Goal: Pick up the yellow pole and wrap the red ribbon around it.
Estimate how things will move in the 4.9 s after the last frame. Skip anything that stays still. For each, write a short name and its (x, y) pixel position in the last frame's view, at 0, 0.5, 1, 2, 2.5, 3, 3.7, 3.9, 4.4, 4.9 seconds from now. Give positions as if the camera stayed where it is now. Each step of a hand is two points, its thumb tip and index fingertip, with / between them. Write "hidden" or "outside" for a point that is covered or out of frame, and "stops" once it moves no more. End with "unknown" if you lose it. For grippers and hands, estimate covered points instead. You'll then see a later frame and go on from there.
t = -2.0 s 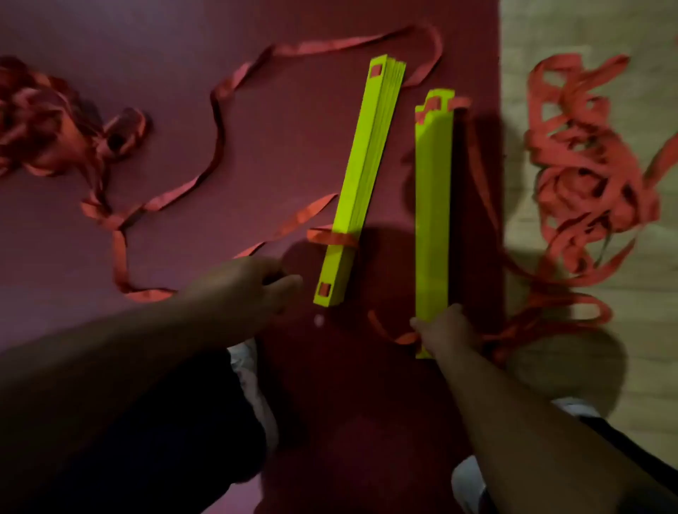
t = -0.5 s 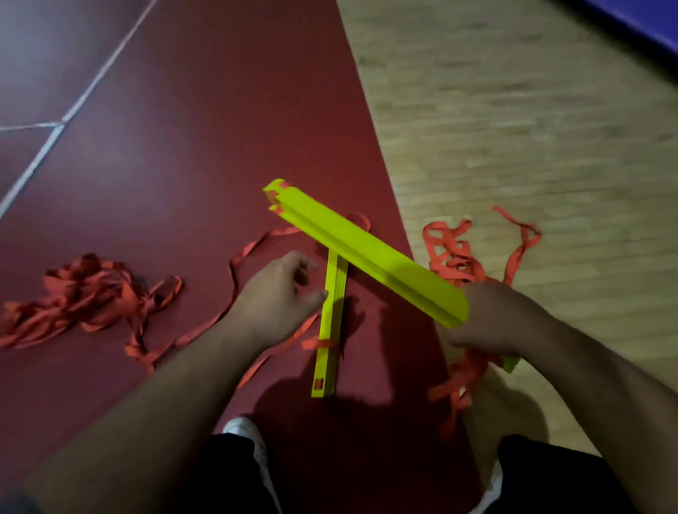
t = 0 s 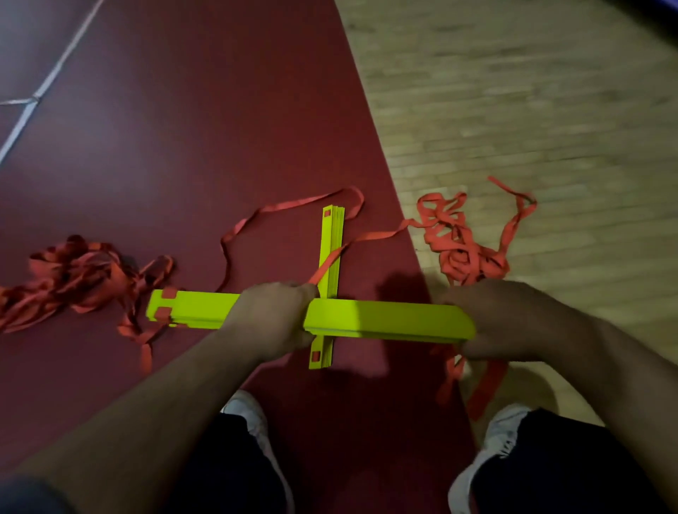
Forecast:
bundle of yellow slats: (344, 318) (374, 288) (365, 301) (381, 239) (427, 229) (486, 187) (520, 207) (510, 213) (560, 218) (566, 231)
red ribbon: (461, 246) (461, 246) (461, 246) (461, 246) (291, 212) (351, 254) (420, 286) (436, 292) (446, 311) (406, 294)
left hand: (313, 332)/(310, 302) (341, 315)/(336, 259) (327, 313)/(324, 278) (300, 222)/(277, 191) (298, 214)/(313, 227) (378, 272)/(379, 244) (446, 377)/(469, 335) (468, 386)/(489, 338) (461, 368)/(464, 365) (434, 359)/(456, 259)
right hand: (460, 350)/(447, 325) (429, 300)/(427, 273) (403, 319)/(403, 283) (436, 295)/(436, 267) (442, 295)/(437, 264) (486, 251)/(458, 231) (538, 255)/(458, 229) (504, 226)/(446, 211) (570, 198)/(515, 186) (597, 191)/(528, 186)

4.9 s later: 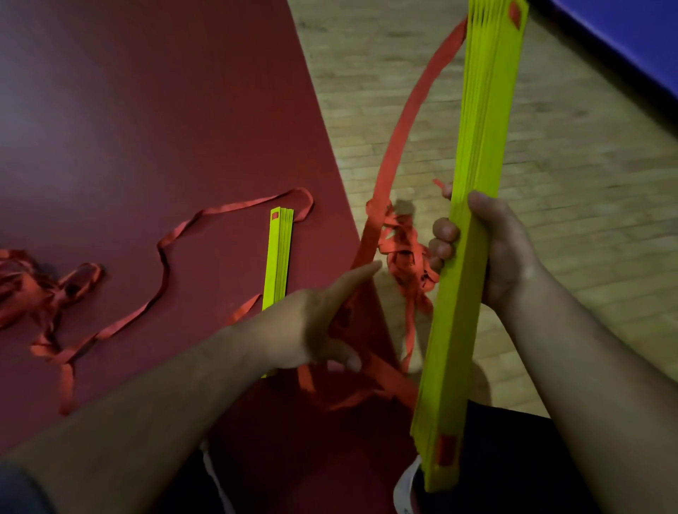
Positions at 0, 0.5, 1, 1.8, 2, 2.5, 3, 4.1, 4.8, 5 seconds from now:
bundle of yellow slats: (468, 238) (437, 259) (430, 252) (425, 232) (425, 242) (391, 167) (433, 139) (453, 174) (450, 188) (461, 192)
red ribbon: (350, 297) (306, 307) (305, 294) (310, 304) (342, 314) (396, 337) (311, 311) (300, 316) (296, 304) (290, 285)
left hand: (358, 366)/(378, 265) (313, 355)/(323, 268) (310, 322)/(304, 326) (309, 325)/(299, 338) (343, 347)/(344, 350) (424, 389)/(432, 371) (351, 328)/(347, 335) (309, 335)/(321, 321) (310, 315)/(306, 331) (313, 292)/(309, 303)
right hand: (486, 202)/(439, 194) (441, 202)/(410, 225) (431, 187)/(417, 211) (419, 190)/(412, 197) (419, 167)/(389, 198) (348, 116)/(329, 125) (391, 106)/(371, 114) (427, 92)/(402, 140) (442, 113)/(420, 154) (464, 130)/(438, 161)

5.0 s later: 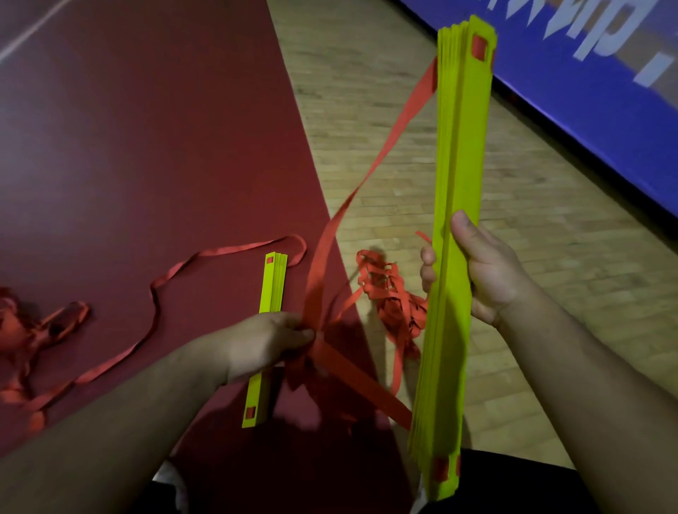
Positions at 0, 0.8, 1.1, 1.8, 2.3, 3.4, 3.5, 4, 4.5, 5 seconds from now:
bundle of yellow slats: (452, 260) (443, 284) (437, 275) (440, 287) (436, 277) (429, 291) (427, 291) (412, 283) (408, 299) (411, 297)
red ribbon: (316, 337) (261, 338) (256, 326) (268, 292) (258, 297) (272, 270) (275, 265) (279, 246) (285, 254) (293, 259)
left hand: (322, 341)/(316, 350) (260, 342)/(252, 353) (260, 332)/(254, 336) (267, 291)/(256, 297) (264, 285)/(244, 315) (267, 267)/(289, 262) (272, 264)/(292, 255) (274, 244)/(296, 239) (282, 251)/(298, 248) (283, 259)/(300, 254)
right hand: (454, 214)/(433, 233) (416, 262)/(425, 260) (408, 277)/(420, 257) (420, 273)/(419, 257) (420, 278)/(415, 264) (414, 267)/(412, 261) (417, 260)/(412, 260) (427, 261)/(400, 257) (402, 263)/(389, 259) (411, 266)/(392, 250)

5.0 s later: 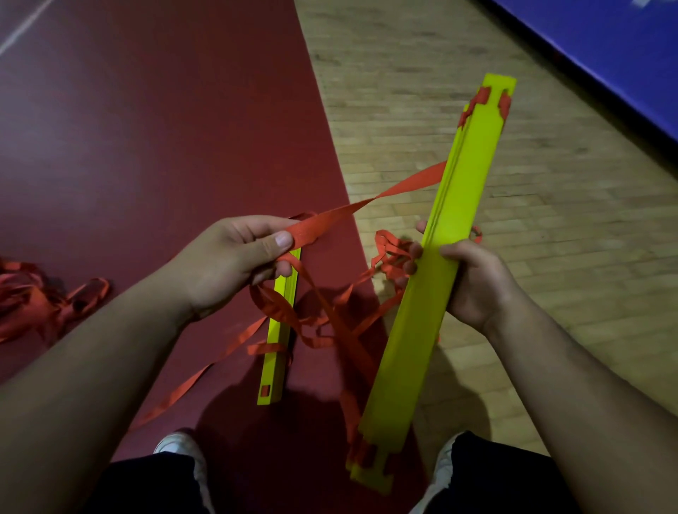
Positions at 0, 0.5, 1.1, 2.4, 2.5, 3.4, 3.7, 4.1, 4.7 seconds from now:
bundle of yellow slats: (432, 281) (435, 268) (431, 264) (420, 275) (423, 272) (441, 265) (431, 274) (415, 282) (419, 268)
red ribbon: (299, 237) (306, 246) (309, 254) (337, 285) (337, 284) (331, 301) (338, 291) (329, 282) (347, 303)
left hand: (288, 237)/(308, 232) (297, 245)/(316, 238) (301, 257)/(317, 251) (325, 291)/(345, 293) (327, 291)/(351, 288) (319, 316)/(331, 319) (330, 288)/(316, 325) (321, 276)/(324, 293) (359, 323)/(350, 305)
right hand: (434, 246)/(412, 228) (416, 253)/(411, 232) (455, 213)/(419, 229) (418, 241)/(413, 218) (418, 240)/(415, 218) (420, 215)/(426, 214) (426, 212)/(414, 231) (406, 234)/(412, 230) (411, 235)/(436, 226)

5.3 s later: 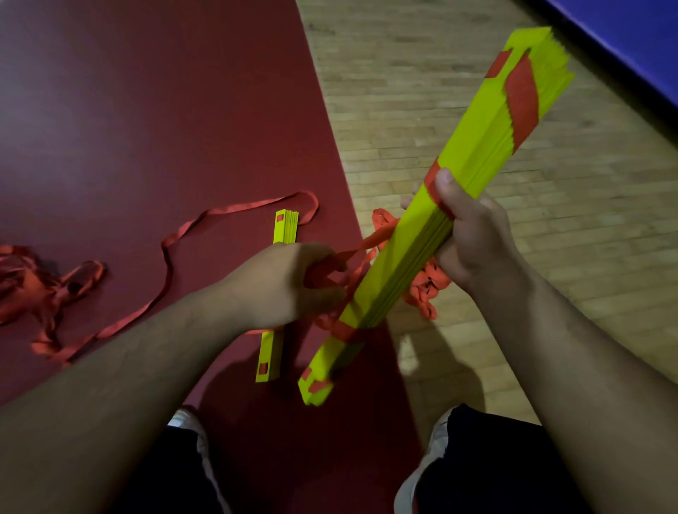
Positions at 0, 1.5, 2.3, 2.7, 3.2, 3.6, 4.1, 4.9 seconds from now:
bundle of yellow slats: (416, 238) (398, 248) (394, 244) (394, 263) (402, 255) (405, 258) (399, 244) (403, 256)
red ribbon: (334, 270) (344, 271) (391, 254) (394, 263) (387, 282) (377, 306) (371, 291) (374, 312)
left hand: (344, 293)/(345, 271) (358, 317)/(335, 271) (358, 332)/(350, 318) (384, 366)/(364, 318) (383, 361)/(370, 332) (382, 347)/(349, 321) (372, 319)/(356, 310) (382, 367)/(362, 343)
right hand: (432, 175)/(424, 181) (439, 146)/(436, 162) (409, 202)/(378, 181) (384, 165)/(387, 192) (405, 164)/(406, 180) (435, 151)/(440, 167) (415, 145)/(405, 166) (417, 152)/(421, 170)

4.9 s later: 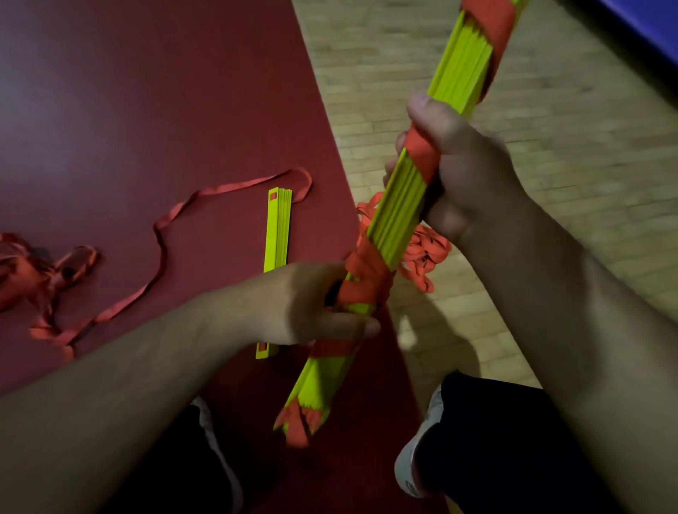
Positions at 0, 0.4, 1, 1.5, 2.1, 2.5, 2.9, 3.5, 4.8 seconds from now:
bundle of yellow slats: (394, 217) (396, 214) (392, 216) (394, 226) (391, 215) (383, 220) (420, 213) (439, 198) (428, 205)
red ribbon: (367, 276) (370, 258) (365, 274) (376, 285) (367, 278) (368, 283) (404, 283) (400, 276) (397, 279)
left hand: (375, 329)/(356, 308) (375, 318)/(372, 310) (380, 308)/(332, 305) (374, 340)/(380, 315) (377, 335)/(350, 290) (377, 357)/(370, 335) (347, 323)/(336, 326) (364, 306)/(338, 318) (382, 366)/(371, 332)
right hand: (407, 105)/(411, 126) (445, 85)/(405, 103) (386, 98)/(385, 148) (393, 116)/(376, 112) (406, 124)/(432, 123) (360, 120)/(372, 114) (402, 110)/(396, 100) (442, 73)/(455, 75) (423, 101)/(419, 106)

